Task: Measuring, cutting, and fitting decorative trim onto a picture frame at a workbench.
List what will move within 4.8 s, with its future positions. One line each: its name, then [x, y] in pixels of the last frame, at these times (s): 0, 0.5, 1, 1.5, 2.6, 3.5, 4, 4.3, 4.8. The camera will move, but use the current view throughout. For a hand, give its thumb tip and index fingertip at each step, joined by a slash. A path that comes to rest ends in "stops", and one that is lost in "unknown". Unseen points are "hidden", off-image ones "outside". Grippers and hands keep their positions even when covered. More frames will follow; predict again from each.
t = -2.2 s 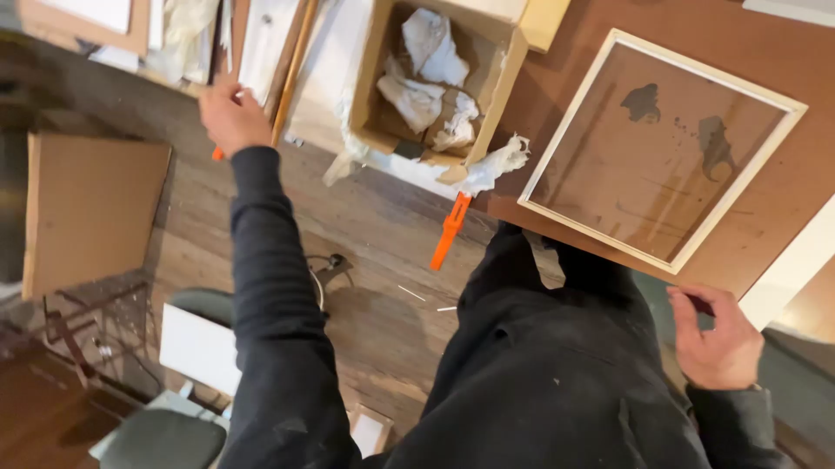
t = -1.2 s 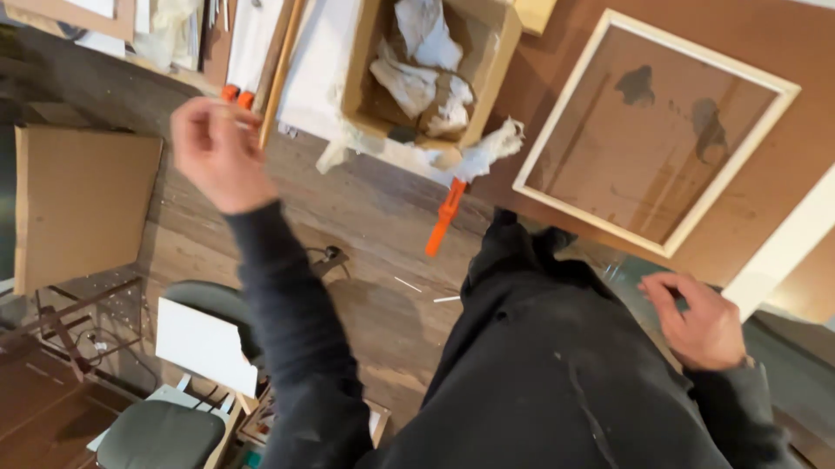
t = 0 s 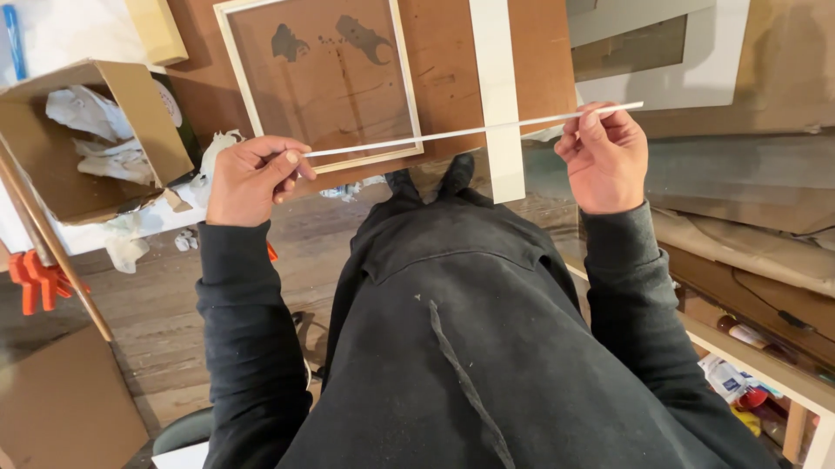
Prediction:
thin white trim strip: [470, 130] [448, 133] [440, 135] [462, 140] [543, 88] [428, 134] [428, 134] [432, 132] [454, 119]
light wooden picture frame: [326, 76] [326, 76] [326, 76] [326, 76] [346, 110] [349, 74] stops
left hand: [293, 152]/[306, 152] [282, 158]/[298, 159] [279, 153]/[299, 158] [310, 166]/[318, 156] [304, 184]/[268, 163] [325, 182]/[306, 164] [325, 181]/[317, 171] stops
right hand: [590, 116]/[585, 119] [593, 105]/[586, 119] [594, 107]/[589, 116] [581, 105]/[577, 107] [542, 70]/[528, 67] [422, 129]/[427, 126] [424, 130]/[428, 127] [428, 129]/[433, 125] [481, 109]/[487, 104]

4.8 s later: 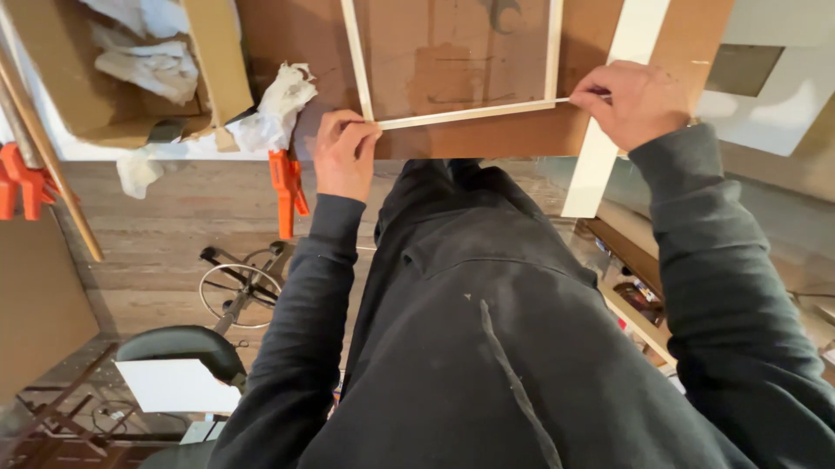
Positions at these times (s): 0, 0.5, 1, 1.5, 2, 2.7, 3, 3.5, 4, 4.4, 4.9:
thin white trim strip: [545, 103] [549, 100] [554, 99] [538, 94] [536, 96] [540, 92] [547, 94] [554, 90] stops
yellow and black utility knife: hidden hidden hidden hidden outside [592, 163] [590, 141] [562, 147] [561, 141] [556, 141] [548, 140]
left hand: [376, 135]/[373, 130] [518, 119]/[523, 102] [534, 114]/[546, 95] [535, 109]/[546, 90] [529, 112]/[541, 93] [541, 97]/[547, 88] [548, 101]/[554, 93] [546, 96]/[555, 87] stops
right hand: [577, 98]/[583, 93] [580, 95]/[587, 91] [584, 52]/[591, 51] unknown

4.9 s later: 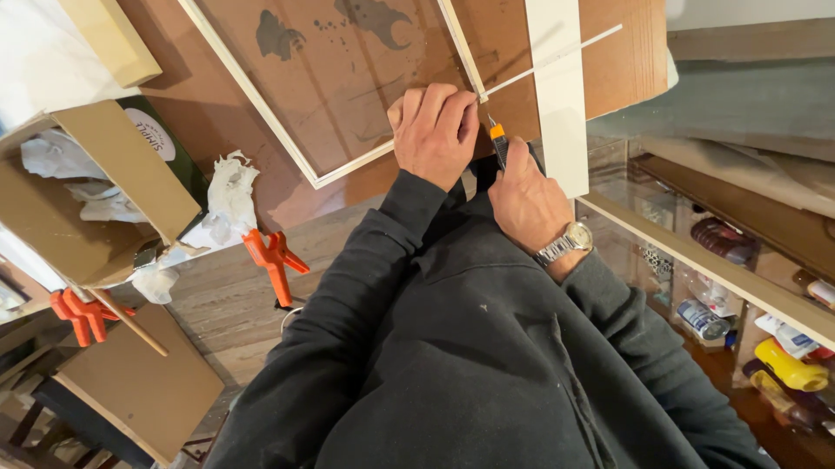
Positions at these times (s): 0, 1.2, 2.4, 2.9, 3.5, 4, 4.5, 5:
thin white trim strip: [475, 98] [467, 107] [491, 134] [493, 133] [492, 131] [495, 131] [493, 131] [483, 131]
yellow and black utility knife: [500, 141] [522, 138] [657, 134] [535, 171] [522, 167] stops
left hand: [470, 106]/[471, 100] [464, 108]/[464, 105] [483, 144]/[495, 132] [480, 147]/[492, 134] stops
right hand: [497, 180]/[516, 139] [513, 176]/[538, 145] [641, 158]/[660, 150] [534, 194]/[555, 176] [521, 197]/[539, 174] [519, 196]/[536, 178] [514, 197]/[532, 184] [525, 192]/[545, 174]

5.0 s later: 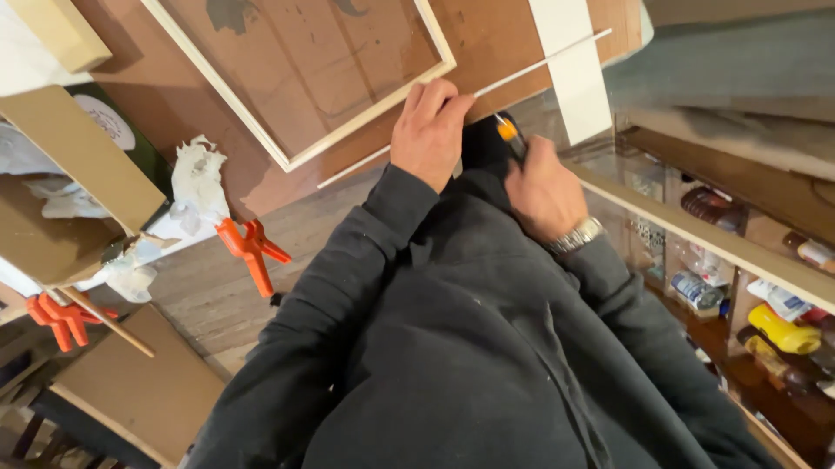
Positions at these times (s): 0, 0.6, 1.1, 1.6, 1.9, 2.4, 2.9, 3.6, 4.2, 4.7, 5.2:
thin white trim strip: [467, 100] [470, 117] [469, 121] [468, 131] [386, 161] [348, 203] [343, 203] [359, 175] [415, 150] stops
yellow and black utility knife: [510, 137] [516, 88] [523, 77] [528, 102] [513, 131] [680, 163] [622, 113] outside [526, 79] [576, 103] [563, 123]
left hand: [460, 119]/[470, 105] [470, 124]/[475, 113] [469, 128]/[477, 116] [491, 129]/[482, 127] [477, 149]/[471, 142] [436, 162]/[443, 159] [437, 154]/[429, 141] [434, 131]/[433, 124] [483, 123]/[481, 117] [467, 135]/[476, 115] [465, 137]/[478, 113]
right hand: [514, 165]/[534, 146] [510, 109]/[525, 85] [514, 100]/[536, 80] [510, 121]/[533, 95] [509, 141]/[534, 119] [648, 174]/[653, 170] [594, 124]/[601, 118] outside [511, 108]/[511, 110] [574, 123]/[578, 107] [565, 146]/[570, 121]

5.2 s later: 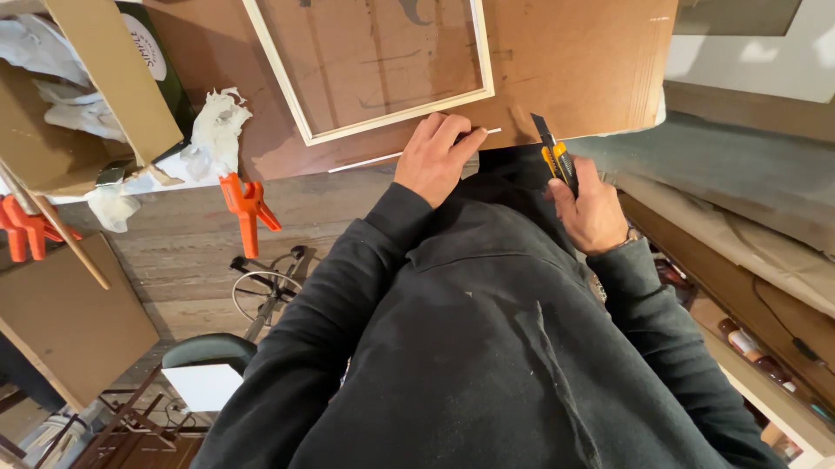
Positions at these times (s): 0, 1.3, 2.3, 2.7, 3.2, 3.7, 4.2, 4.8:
yellow and black utility knife: [557, 162] [530, 159] [528, 162] [529, 162] [527, 161] [526, 161] [525, 166] [523, 168]
right hand: [555, 183]/[564, 161] [534, 185]/[544, 156] [536, 185]/[541, 153] [537, 187]/[543, 157] [531, 186]/[540, 156] [532, 187]/[542, 163] [529, 190]/[540, 166] [528, 192]/[541, 175]

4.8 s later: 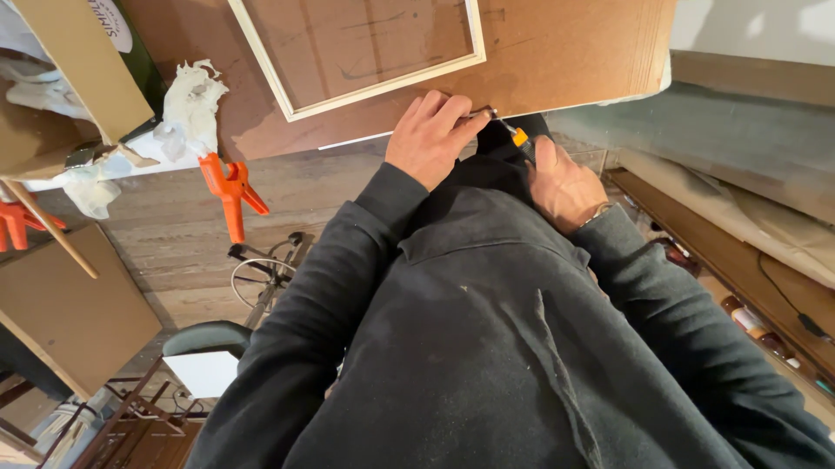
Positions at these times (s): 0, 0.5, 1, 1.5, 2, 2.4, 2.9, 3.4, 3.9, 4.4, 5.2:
thin white trim strip: [406, 129] [404, 129] [412, 127] [409, 131] [408, 133] [406, 132] [409, 129] [417, 132] [558, 84] [522, 61] [518, 47]
yellow and black utility knife: [523, 142] [522, 143] [687, 153] [528, 151] [529, 151] [527, 149] [538, 154] [584, 179] [603, 156] [636, 139] [590, 99]
left hand: [463, 134]/[487, 113] [462, 135]/[486, 113] [467, 134]/[494, 115] [466, 135]/[490, 116] [464, 136]/[488, 117] [466, 137]/[486, 115] [464, 139]/[488, 114] [466, 145]/[498, 112] [482, 159]/[510, 159] [444, 122]/[447, 113] [481, 97]/[482, 81]
right hand: [529, 168]/[543, 149] [529, 168]/[542, 149] [665, 159]/[668, 167] [526, 174]/[540, 140] [529, 175]/[542, 141] [529, 172]/[542, 149] [538, 182]/[552, 160] [560, 183]/[571, 181] [589, 152]/[580, 162] [636, 138]/[609, 138] [580, 115]/[589, 112]

